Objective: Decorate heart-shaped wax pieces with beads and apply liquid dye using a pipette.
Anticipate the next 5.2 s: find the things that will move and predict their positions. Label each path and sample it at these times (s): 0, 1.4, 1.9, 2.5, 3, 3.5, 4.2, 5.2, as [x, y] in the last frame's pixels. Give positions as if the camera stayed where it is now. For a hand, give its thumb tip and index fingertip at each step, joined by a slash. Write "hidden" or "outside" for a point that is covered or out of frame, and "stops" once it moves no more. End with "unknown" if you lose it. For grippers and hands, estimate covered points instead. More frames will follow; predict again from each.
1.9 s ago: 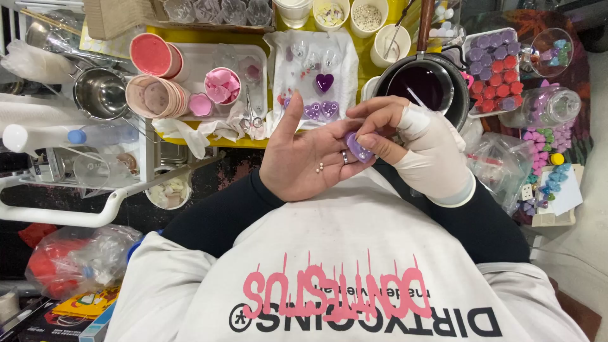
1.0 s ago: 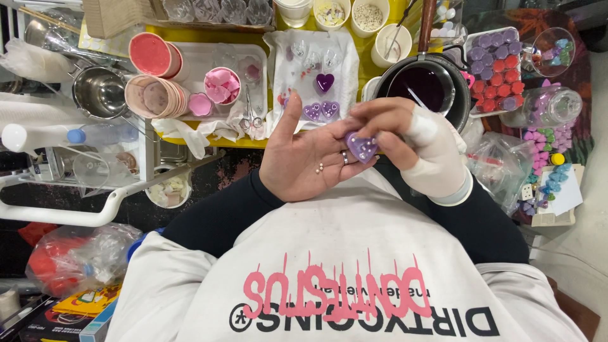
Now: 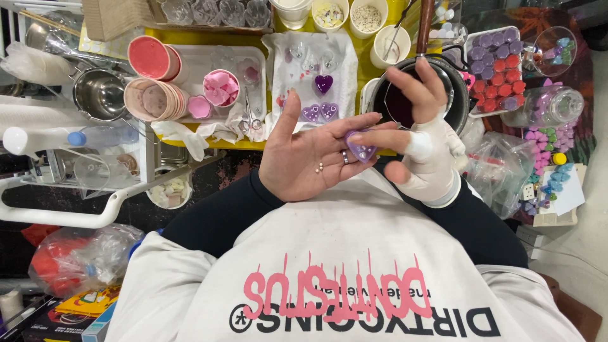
light purple beaded wax heart: [360, 146] [349, 132] [358, 143] [360, 146] [360, 143] [362, 140] [361, 138] [347, 130]
left hand: [285, 88]/[380, 116] [272, 86]/[365, 108] [285, 91]/[375, 113] [287, 91]/[377, 115] [285, 87]/[378, 115] [282, 83]/[382, 109] [280, 81]/[382, 108] [267, 83]/[366, 95]
right hand: [388, 169]/[357, 134] [327, 157]/[329, 154] [370, 136]/[376, 124] [362, 133]/[359, 129] [372, 138]/[377, 120] [373, 187]/[360, 130] [387, 189]/[367, 131] [316, 170]/[316, 158]

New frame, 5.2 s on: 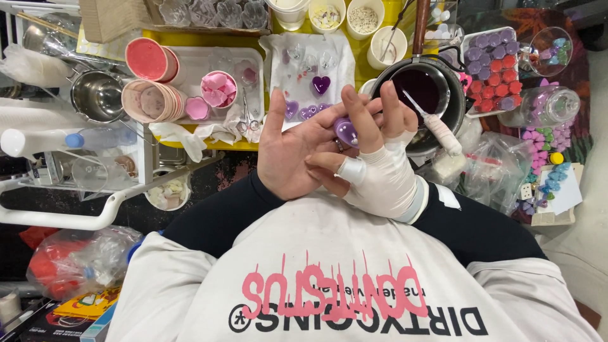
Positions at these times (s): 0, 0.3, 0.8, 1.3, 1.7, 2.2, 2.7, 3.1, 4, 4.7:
left hand: [268, 85]/[367, 97] [265, 88]/[364, 101] [271, 87]/[368, 102] [275, 91]/[355, 113] [283, 91]/[374, 113] [280, 90]/[374, 114] [279, 90]/[372, 112] [276, 91]/[372, 108] [274, 90]/[371, 109] [260, 89]/[360, 101]
right hand: [317, 171]/[317, 159] [318, 167]/[324, 165] [328, 161]/[336, 154] [337, 164]/[341, 156] [362, 147]/[372, 145] [351, 147]/[360, 137] [357, 140]/[357, 130] [354, 165]/[353, 141] [351, 167]/[352, 138] [313, 172]/[309, 155]

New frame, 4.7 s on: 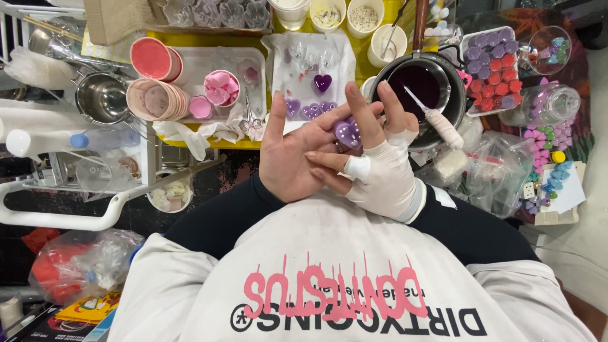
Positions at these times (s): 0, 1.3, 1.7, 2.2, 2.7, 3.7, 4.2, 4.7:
light purple beaded wax heart: [349, 132] [352, 158] [349, 154] [347, 153] [347, 149] [344, 146] [344, 151] [327, 149]
left hand: [270, 88]/[368, 100] [335, 132]/[373, 125] [331, 135]/[363, 129] [329, 132]/[360, 131] [330, 130]/[365, 121] [326, 127]/[359, 109] [333, 186]/[331, 115] [328, 166]/[322, 134]
right hand: [322, 171]/[318, 154] [383, 146]/[388, 143] [365, 154]/[372, 147] [361, 154]/[370, 147] [391, 162]/[378, 141] [338, 177]/[363, 124] [333, 170]/[346, 134] [323, 171]/[331, 130]

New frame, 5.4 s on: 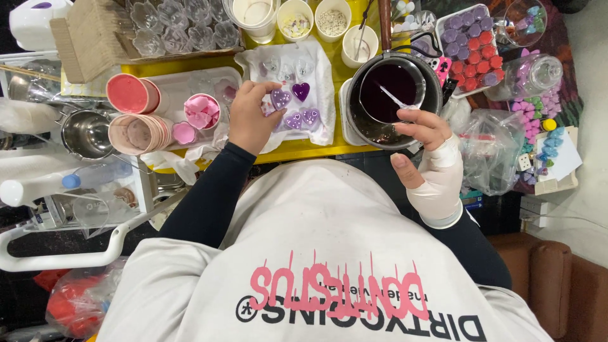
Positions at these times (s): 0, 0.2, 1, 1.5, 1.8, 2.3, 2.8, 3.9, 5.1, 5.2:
clear heart-shaped mold: [272, 66] [272, 66] [272, 66] [272, 80] [272, 87] [273, 100] [266, 135] [260, 125] [342, 108] [351, 104]
long metal spoon with wrapped handle: [404, 106] [404, 106] [404, 106] [404, 106] [404, 106] [404, 106] [431, 91] [442, 93] [423, 100] [424, 102]
left hand: [283, 111]/[279, 88] [283, 109]/[278, 89] [281, 107]/[255, 88] [272, 78]/[277, 55] [274, 82]/[273, 59] [275, 116]/[269, 93] [265, 152]/[266, 122] [270, 139]/[261, 109] [335, 126]/[328, 98] [343, 123]/[336, 96]
right hand: [391, 155]/[398, 130] [394, 154]/[403, 130] [415, 145]/[419, 131] [453, 129]/[460, 113] [424, 141]/[443, 113] [407, 145]/[438, 114] [440, 100]/[442, 91] [459, 91]/[464, 89] [451, 84]/[449, 86] [452, 85]/[450, 88]

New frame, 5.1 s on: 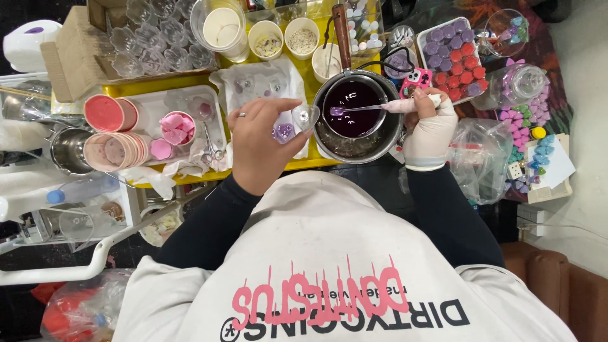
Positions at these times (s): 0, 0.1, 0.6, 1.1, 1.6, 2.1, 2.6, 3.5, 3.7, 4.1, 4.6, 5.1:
clear heart-shaped mold: [305, 117] [314, 113] [329, 106] [353, 112] [356, 110] [352, 108] [336, 111] [354, 113] [355, 112] [351, 109] [336, 120] [332, 120]
long metal spoon with wrapped handle: [388, 106] [389, 108] [414, 107] [431, 107] [425, 121] [452, 109] [398, 107] [425, 115] [424, 123] [438, 123] [412, 110] [394, 103]
left hand: [307, 134]/[298, 107] [315, 131]/[305, 105] [326, 123]/[322, 99] [354, 130]/[346, 101] [359, 128]/[347, 102] [354, 124]/[343, 101] [340, 129]/[326, 108] [355, 129]/[347, 104] [355, 128]/[346, 104] [355, 127]/[341, 104] [338, 138]/[329, 115] [332, 137]/[321, 115]
right hand: [421, 90]/[419, 92] [422, 91]/[421, 94] [454, 95]/[455, 97] [477, 95]/[478, 94] [457, 128]/[462, 127] [500, 108]/[496, 111] [429, 97]/[428, 97] [472, 108]/[471, 109] [458, 127]/[459, 127] [476, 130]/[484, 129] [443, 109]/[444, 109] [429, 95]/[427, 97]

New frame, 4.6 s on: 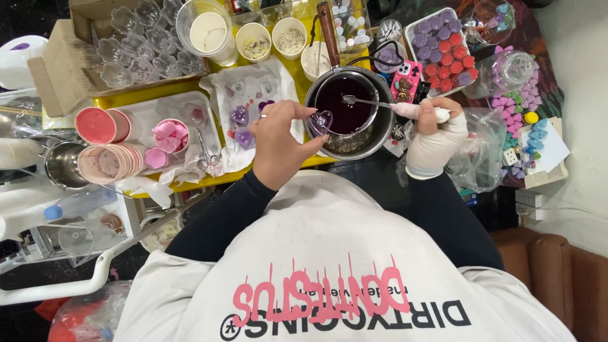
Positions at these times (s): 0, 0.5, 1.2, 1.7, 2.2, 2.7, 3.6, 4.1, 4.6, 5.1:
clear heart-shaped mold: [320, 122] [315, 122] [336, 114] [336, 110] [333, 105] [318, 114] [330, 115] [330, 114] [321, 114] [320, 118]
long metal spoon with wrapped handle: [396, 107] [379, 101] [413, 106] [397, 129] [429, 106] [382, 109] [401, 118] [396, 123] [394, 107] [395, 101]
left hand: [323, 140]/[312, 117] [317, 139]/[304, 118] [338, 132]/[327, 108] [339, 129]/[326, 103] [336, 124]/[323, 101] [323, 132]/[307, 109] [334, 133]/[322, 108] [334, 131]/[321, 109] [325, 131]/[310, 110] [324, 135]/[310, 115]
right hand: [427, 105]/[428, 105] [413, 91]/[412, 93] [457, 95]/[456, 97] [419, 135]/[431, 138] [478, 107]/[477, 105] [415, 99]/[414, 98] [441, 113]/[442, 113] [430, 122]/[433, 120] [423, 101]/[425, 101] [433, 91]/[435, 91]

